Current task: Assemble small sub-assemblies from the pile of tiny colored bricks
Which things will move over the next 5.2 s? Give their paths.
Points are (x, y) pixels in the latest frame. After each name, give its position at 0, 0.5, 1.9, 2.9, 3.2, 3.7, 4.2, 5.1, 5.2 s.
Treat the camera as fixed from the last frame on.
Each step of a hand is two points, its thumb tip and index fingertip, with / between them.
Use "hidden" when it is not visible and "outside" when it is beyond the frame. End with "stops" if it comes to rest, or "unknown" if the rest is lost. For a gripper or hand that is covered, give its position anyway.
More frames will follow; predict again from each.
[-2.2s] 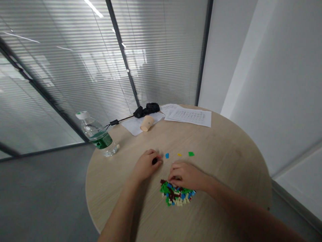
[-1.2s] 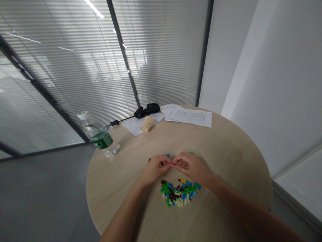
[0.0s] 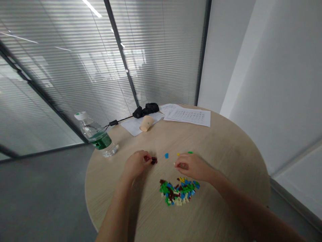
tiny dark brown brick: (178, 179) (178, 179) (178, 179) (178, 179) (176, 178) (175, 174) (174, 167) (151, 159) (151, 159)
tiny yellow brick: (181, 179) (181, 179) (179, 155) hidden hidden hidden hidden hidden hidden
left hand: (150, 160)/(150, 161) (162, 163)/(164, 165) (165, 167)/(169, 168) (167, 167)/(170, 170) (167, 168)/(170, 170) (167, 168)/(170, 170) (174, 168)/(170, 172) (149, 159)/(149, 161) (149, 160)/(148, 161)
right hand: (178, 169)/(176, 170) (181, 177)/(180, 178) (180, 156)/(180, 157) (178, 178)/(176, 180) (178, 177)/(176, 180) (177, 174)/(175, 175) (173, 168)/(174, 168) (178, 165)/(174, 164) (178, 164)/(174, 164)

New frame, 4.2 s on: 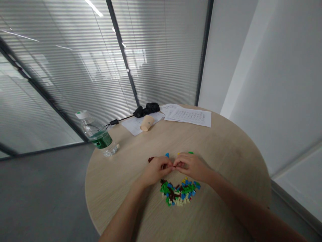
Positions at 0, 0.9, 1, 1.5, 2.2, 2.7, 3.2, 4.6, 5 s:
tiny dark brown brick: (174, 167) (151, 159) (151, 159) (151, 159) hidden hidden hidden hidden hidden
tiny yellow brick: hidden (186, 178) (186, 178) (186, 178) (184, 179) (180, 154) (181, 154) hidden hidden
tiny yellow brick: hidden hidden hidden hidden hidden hidden (184, 180) (184, 180) (184, 162)
left hand: (174, 168)/(171, 173) (150, 159)/(149, 161) (150, 160)/(149, 161) (150, 159)/(149, 161) (164, 164)/(166, 166) (168, 167)/(171, 169) (169, 168)/(171, 171) (171, 175)/(172, 177) (169, 171)/(171, 173)
right hand: (174, 168)/(174, 168) (178, 165)/(175, 164) (178, 164)/(174, 164) (179, 164)/(176, 165) (187, 179)/(185, 182) (182, 155)/(181, 156) (181, 155)/(180, 156) (187, 179)/(183, 180) (185, 163)/(184, 164)

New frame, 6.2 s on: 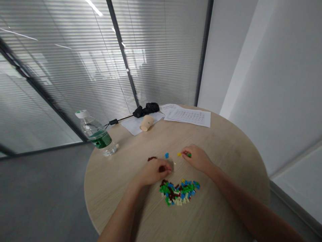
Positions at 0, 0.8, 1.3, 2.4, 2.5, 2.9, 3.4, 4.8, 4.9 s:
tiny yellow brick: hidden (182, 181) (182, 181) (180, 155) (180, 155) (179, 155) hidden hidden hidden
left hand: (169, 173)/(170, 174) (168, 173)/(171, 175) (168, 173)/(170, 174) (168, 172)/(170, 173) (169, 172)/(170, 174) (168, 173)/(170, 174) (177, 185)/(181, 184) (169, 184)/(173, 183) (169, 183)/(172, 182)
right hand: (183, 155)/(182, 155) (182, 158)/(181, 158) (184, 181)/(180, 182) (182, 157)/(182, 158) (181, 157)/(182, 159) (180, 156)/(179, 155) (180, 158)/(179, 159) (187, 191)/(183, 189) (187, 191)/(183, 190)

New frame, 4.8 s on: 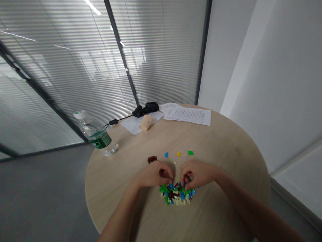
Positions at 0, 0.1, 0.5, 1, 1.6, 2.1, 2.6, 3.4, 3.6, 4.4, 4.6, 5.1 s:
tiny dark brown brick: hidden hidden hidden hidden (186, 162) (187, 158) (178, 168) (152, 158) (152, 158) hidden hidden hidden
tiny blue brick: hidden hidden hidden hidden hidden hidden hidden hidden hidden (188, 177) (186, 176) (176, 165)
left hand: (169, 183)/(173, 182) (169, 182)/(172, 181) (169, 180)/(172, 180) (168, 179)/(171, 180) (170, 179)/(172, 179) (171, 171)/(174, 169) (176, 168)/(177, 170) (149, 158)/(151, 159) (149, 158)/(151, 159) (159, 157)/(162, 158) (165, 159)/(167, 160) (176, 166)/(174, 167)
right hand: (187, 190)/(183, 188) (187, 190)/(183, 189) (190, 189)/(183, 189) (184, 188)/(183, 187) (187, 165)/(184, 161) (187, 160)/(187, 159) (177, 172)/(179, 167) (180, 163)/(179, 162) (184, 168)/(183, 166) (190, 179)/(189, 177) (188, 176)/(188, 176) (177, 166)/(177, 167)

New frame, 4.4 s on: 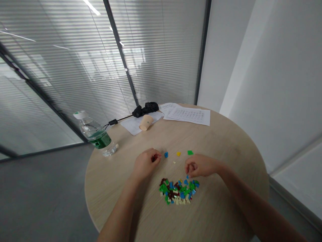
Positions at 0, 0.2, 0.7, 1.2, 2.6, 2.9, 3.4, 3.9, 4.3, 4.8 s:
tiny blue brick: (187, 177) (186, 175) (176, 165) (169, 158) (167, 157) (167, 158) (167, 158) (166, 157) hidden hidden
tiny blue brick: hidden hidden hidden hidden hidden hidden (176, 183) (176, 183) (177, 164) (176, 163)
left hand: (159, 157)/(161, 158) (164, 159)/(166, 160) (175, 166)/(174, 166) (167, 159)/(167, 160) (166, 158)/(170, 154) (166, 159)/(170, 154) (166, 159)/(170, 155) (166, 160)/(170, 156) (167, 156)/(171, 154) (177, 164)/(174, 163)
right hand: (190, 178)/(188, 177) (187, 176)/(187, 176) (176, 166)/(176, 167) (177, 159)/(175, 156) (178, 161)/(174, 156) (178, 161)/(174, 156) (181, 178)/(177, 179) (179, 181)/(177, 183) (177, 164)/(176, 166) (176, 162)/(176, 165)

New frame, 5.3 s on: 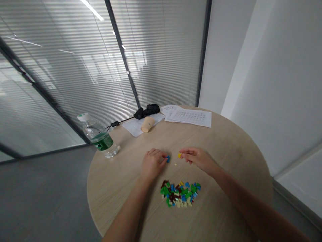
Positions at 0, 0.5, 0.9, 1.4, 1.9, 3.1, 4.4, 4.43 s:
tiny yellow brick: (182, 184) (182, 184) (182, 184) (182, 184) (181, 183) (181, 156) hidden hidden
left hand: (166, 159)/(167, 158) (167, 160)/(168, 158) (165, 159)/(167, 158) (167, 159)/(169, 159) (167, 160)/(169, 161) (168, 161)/(170, 162) (173, 163)/(172, 164) (173, 164)/(172, 164)
right hand: (181, 156)/(178, 153) (181, 158)/(178, 154) (182, 159)/(178, 156) (183, 184)/(178, 184) (181, 184)/(181, 184) (184, 156)/(182, 157) (175, 169)/(174, 169) (176, 168)/(174, 168)

